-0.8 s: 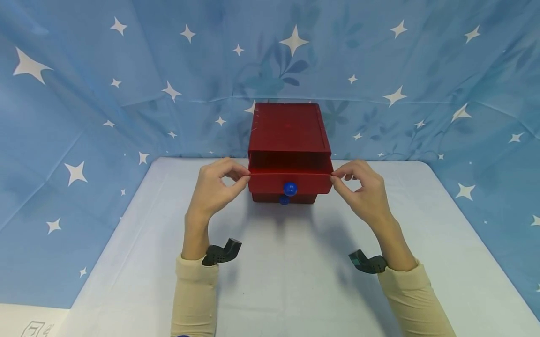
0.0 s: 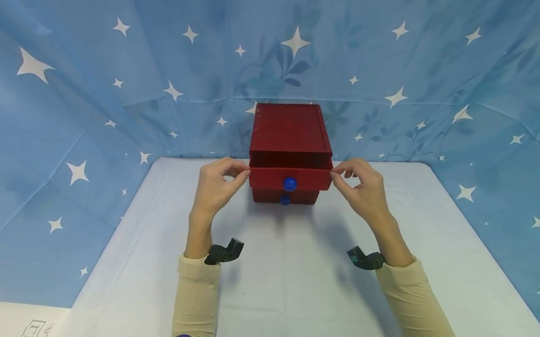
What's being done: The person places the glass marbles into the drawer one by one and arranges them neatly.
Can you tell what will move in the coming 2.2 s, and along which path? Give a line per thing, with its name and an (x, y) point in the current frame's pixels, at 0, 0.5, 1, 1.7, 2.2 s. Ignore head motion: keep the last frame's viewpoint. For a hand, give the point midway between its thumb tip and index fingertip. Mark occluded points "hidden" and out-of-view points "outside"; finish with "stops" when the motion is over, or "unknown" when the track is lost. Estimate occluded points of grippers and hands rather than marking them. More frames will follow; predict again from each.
red plastic drawer with blue knob: (290, 177) (290, 171) (289, 167) (290, 163) (289, 163)
left hand: (252, 171) (253, 164) (254, 160) stops
right hand: (339, 174) (337, 167) (335, 161) (335, 156) (334, 156)

